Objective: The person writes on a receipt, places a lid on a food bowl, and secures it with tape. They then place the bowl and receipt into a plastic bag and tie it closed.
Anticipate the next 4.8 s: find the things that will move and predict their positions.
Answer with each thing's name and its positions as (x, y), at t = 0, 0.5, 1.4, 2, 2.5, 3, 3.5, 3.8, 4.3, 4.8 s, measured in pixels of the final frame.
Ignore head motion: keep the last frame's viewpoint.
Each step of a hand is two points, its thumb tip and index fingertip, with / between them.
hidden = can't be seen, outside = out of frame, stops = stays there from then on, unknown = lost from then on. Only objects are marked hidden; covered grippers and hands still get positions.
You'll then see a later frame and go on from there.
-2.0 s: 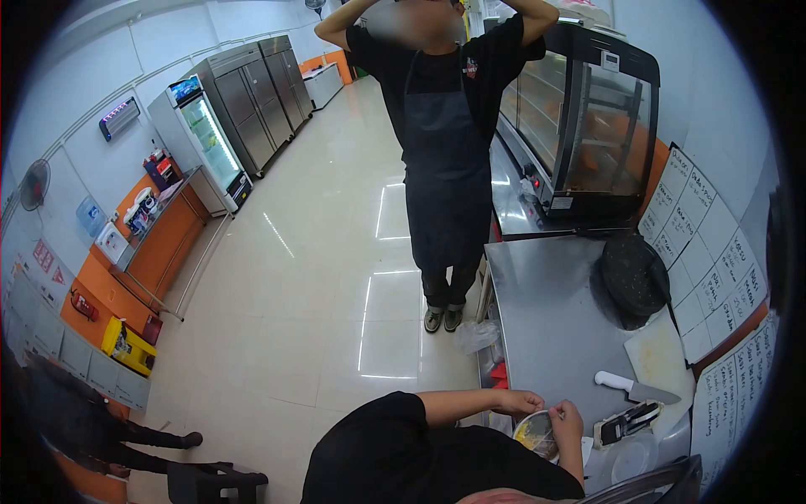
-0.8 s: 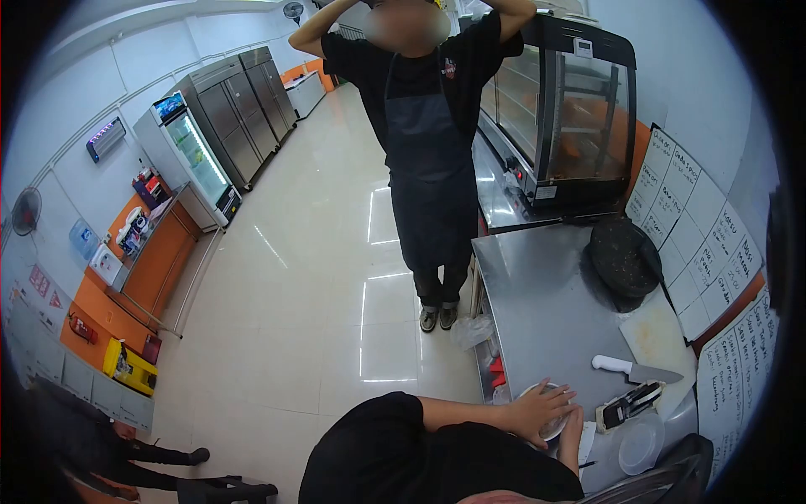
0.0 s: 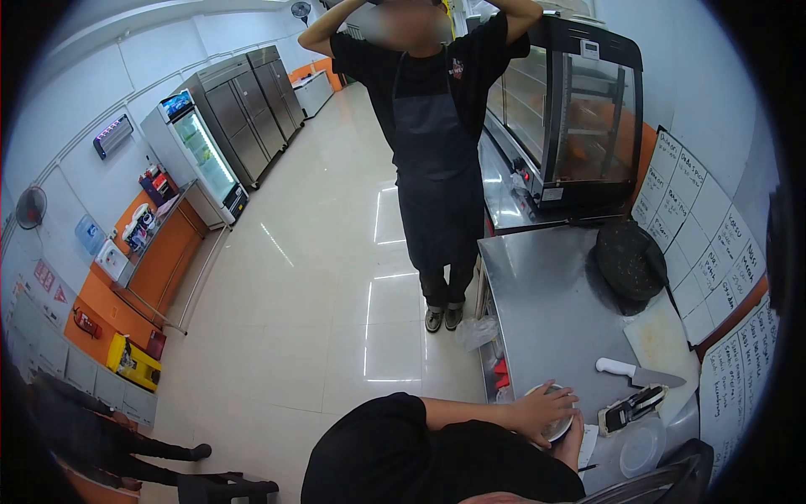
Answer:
paper food bowl with clear lid: (549, 413) (550, 417) (556, 419) (557, 427) (573, 414) stops
white paper receipt: (588, 446) (588, 446) (599, 452) (592, 457) (605, 473) (607, 475) (610, 488) (609, 478) (614, 471) (601, 474)
black pen: (587, 469) (587, 469) (587, 469) (587, 469) (593, 478) (599, 487) (606, 497) (596, 480) (593, 470) (583, 481)
black and cream tape dispenser: (631, 409) (631, 409) (631, 409) (631, 409) (631, 409) (631, 409) (629, 406) (631, 407) (619, 389) (578, 335)
left hand: (544, 446)/(577, 409) (544, 444)/(573, 410) (555, 444)/(587, 434) (546, 449)/(583, 445) (584, 430)/(609, 428) (653, 409)/(677, 427) (606, 419)/(625, 410) (612, 415)/(625, 411) (596, 381)/(607, 381) (573, 364)/(577, 353)
right hand: (580, 411)/(570, 403) (573, 419)/(574, 409) (566, 465)/(582, 452) (572, 469)/(591, 469) (588, 487)/(606, 489) (592, 490)/(609, 487) (584, 501)/(601, 497) (582, 487)/(594, 483) (584, 479)/(595, 471) (579, 427)/(594, 418)

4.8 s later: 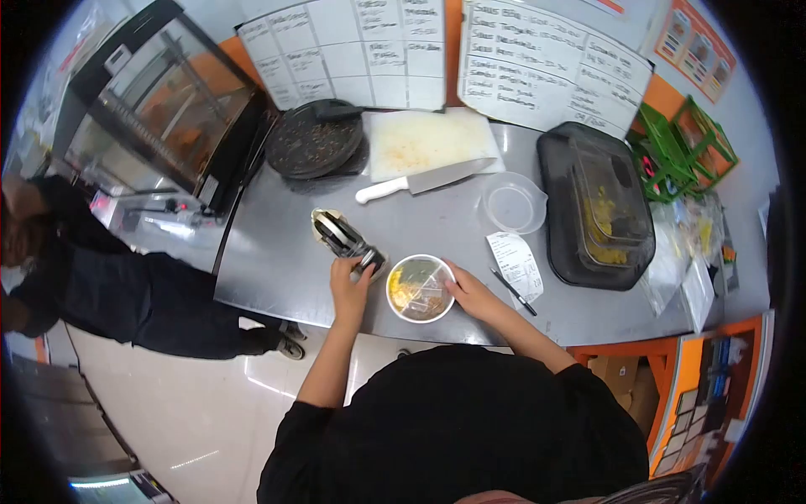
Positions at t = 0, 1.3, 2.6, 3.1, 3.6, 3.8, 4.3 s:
paper food bowl with clear lid: (421, 289) (402, 281) (408, 274) stops
left hand: (371, 267)/(361, 259) (423, 306)/(378, 280) (424, 304)/(379, 280) (419, 297)/(379, 280) (405, 291)/(380, 280) (405, 291)/(380, 280) (385, 285)/(374, 283)
right hand: (448, 281)/(447, 259) (354, 242)/(363, 248) (458, 303)/(463, 308) (446, 301)/(450, 304) (435, 292)/(438, 287) (436, 289)/(440, 279) (435, 263)/(426, 257)

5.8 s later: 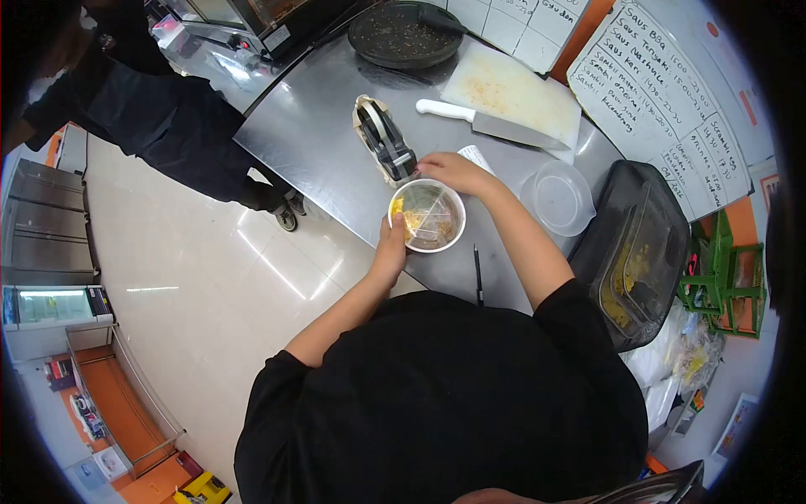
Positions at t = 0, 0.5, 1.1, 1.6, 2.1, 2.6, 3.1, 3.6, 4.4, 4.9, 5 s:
white paper receipt: (476, 160) (476, 160) (489, 172) (489, 203) (508, 201) (487, 191) (491, 214) (548, 235) (537, 273) (520, 299) (520, 299)
black pen: (479, 275) (478, 256) (522, 171) (505, 163) (535, 197) (514, 186) (502, 182) (580, 227) (549, 263) (555, 269) (555, 269)
left hand: (397, 212)/(400, 211) (397, 214)/(397, 213) (397, 213)/(399, 212) (398, 213)/(398, 211) (397, 214)/(395, 212) (398, 215)/(398, 211) (401, 219)/(384, 210) (537, 229)/(531, 193) (532, 287)/(543, 247) (387, 208)/(371, 192) (389, 202)/(382, 188)
right hand: (426, 165)/(428, 169) (478, 256)/(484, 254) (506, 165)/(514, 166) (501, 168)/(502, 158) (525, 188)/(525, 176) (504, 181)/(507, 179) (500, 185)/(501, 179) (560, 224)/(569, 223) (542, 286)/(544, 275) (494, 248)/(494, 232) (467, 218)/(466, 200)

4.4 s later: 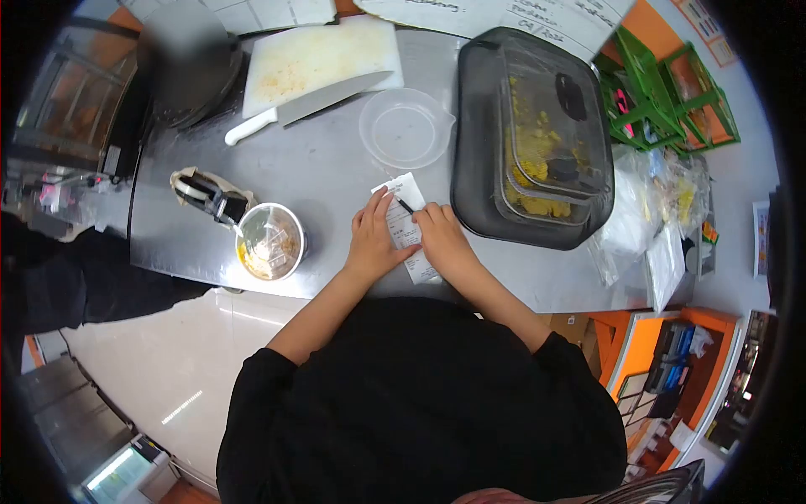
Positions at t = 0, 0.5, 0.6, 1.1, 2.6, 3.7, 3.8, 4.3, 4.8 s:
paper food bowl with clear lid: (270, 241) (270, 241) (270, 242) (280, 239) (303, 249) (304, 248) (304, 248) (304, 249) (323, 263)
white paper receipt: (407, 227) (393, 269) stops
black pen: (411, 210) (439, 205) stops
strip of clear tape: hidden hidden (224, 254) hidden (242, 233) (263, 224) (264, 223) (236, 252) (281, 226)
left hand: (413, 243)/(392, 199) (227, 261)/(210, 256) (231, 252)/(224, 242) (240, 244)/(244, 233) (259, 259)/(262, 250) (262, 258)/(264, 250) (262, 258)/(264, 250) (262, 258)/(265, 250) (278, 265)/(281, 255)
right hand: (427, 234)/(422, 222) (325, 240)/(313, 226) (285, 228)/(274, 213) (218, 205)/(233, 224) (222, 229)/(230, 233) (243, 218)/(250, 220) (245, 218)/(251, 220) (218, 243)/(220, 245) (261, 215)/(270, 218)

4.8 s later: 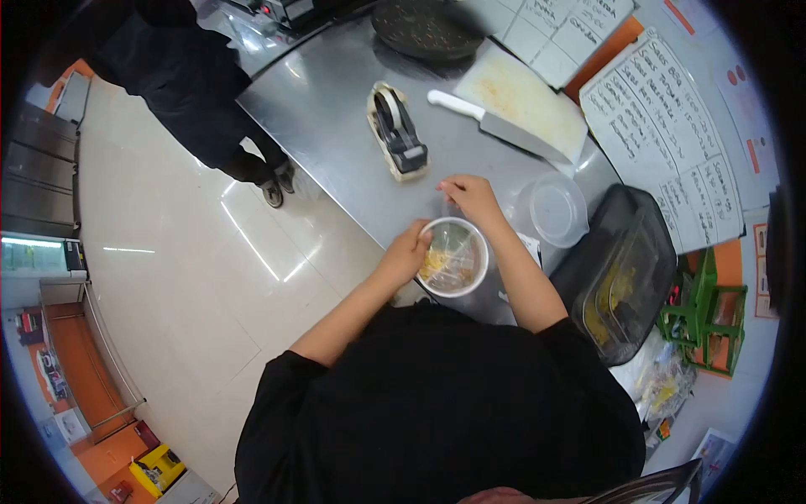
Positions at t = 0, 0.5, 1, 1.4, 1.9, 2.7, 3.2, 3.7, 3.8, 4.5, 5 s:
paper food bowl with clear lid: (451, 257) (456, 261) (453, 281) (455, 294) (456, 292) (464, 221) (464, 221) (464, 221) (464, 221) (483, 223) (501, 269)
white paper receipt: (529, 252) (529, 252) (529, 252) (529, 252) (529, 252) (445, 102) (525, 119) (540, 288) (520, 292) (499, 291) (520, 274)
left hand: (430, 232)/(430, 226) (435, 245)/(435, 239) (434, 280)/(442, 266) (430, 291)/(443, 273) (445, 265)/(454, 251) (440, 92)/(446, 79) (504, 112)/(514, 95) (536, 253)/(531, 213) (516, 248)/(525, 205) (484, 261)/(518, 211) (486, 313)/(532, 271)
right hand: (443, 184)/(442, 191) (442, 217)/(444, 224) (446, 265)/(449, 259) (448, 258)/(450, 259) (479, 258)/(464, 263) (518, 312)/(520, 300) (532, 326)/(543, 309) (532, 309)/(534, 301) (522, 309)/(524, 300) (514, 299)/(509, 290) (554, 321)/(555, 318)

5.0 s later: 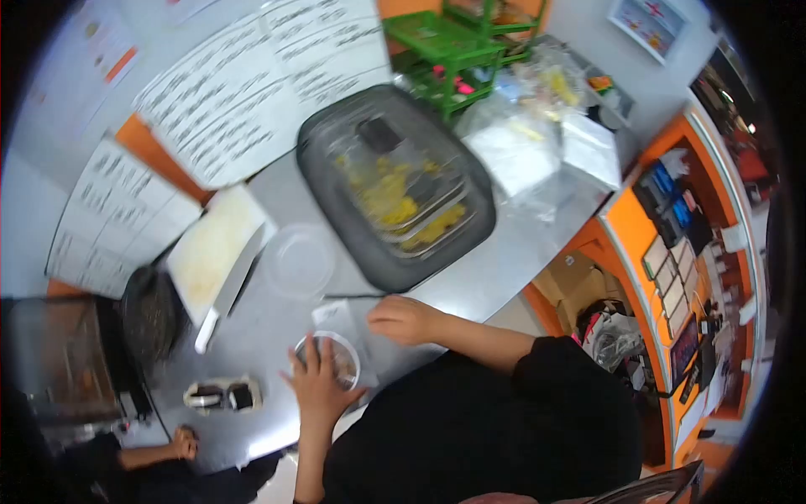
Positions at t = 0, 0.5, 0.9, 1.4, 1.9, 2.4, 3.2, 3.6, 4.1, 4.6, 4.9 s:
clear pack of white plastic bags: (516, 154) (512, 151) (530, 148) (530, 148) (555, 131) (560, 149) (563, 150) (574, 142) (566, 147) (566, 149) (529, 155)
left hand: (362, 390)/(327, 340) (511, 245)/(522, 230) (530, 167)/(534, 151) (527, 170)/(526, 165) (543, 128)/(551, 116) (555, 129)/(557, 124) (560, 145)/(562, 132) (537, 107)/(542, 100) (542, 125)/(538, 107) (521, 99)/(517, 97) (512, 91)/(498, 84)
right hand: (381, 330)/(380, 326) (525, 164)/(520, 161) (528, 139)/(525, 138) (536, 127)/(531, 118) (561, 114)/(553, 104) (561, 137)/(561, 127) (558, 137)/(562, 139) (580, 109)/(583, 99) (570, 111)/(568, 107) (594, 117)/(601, 102) (706, 191)/(709, 189)

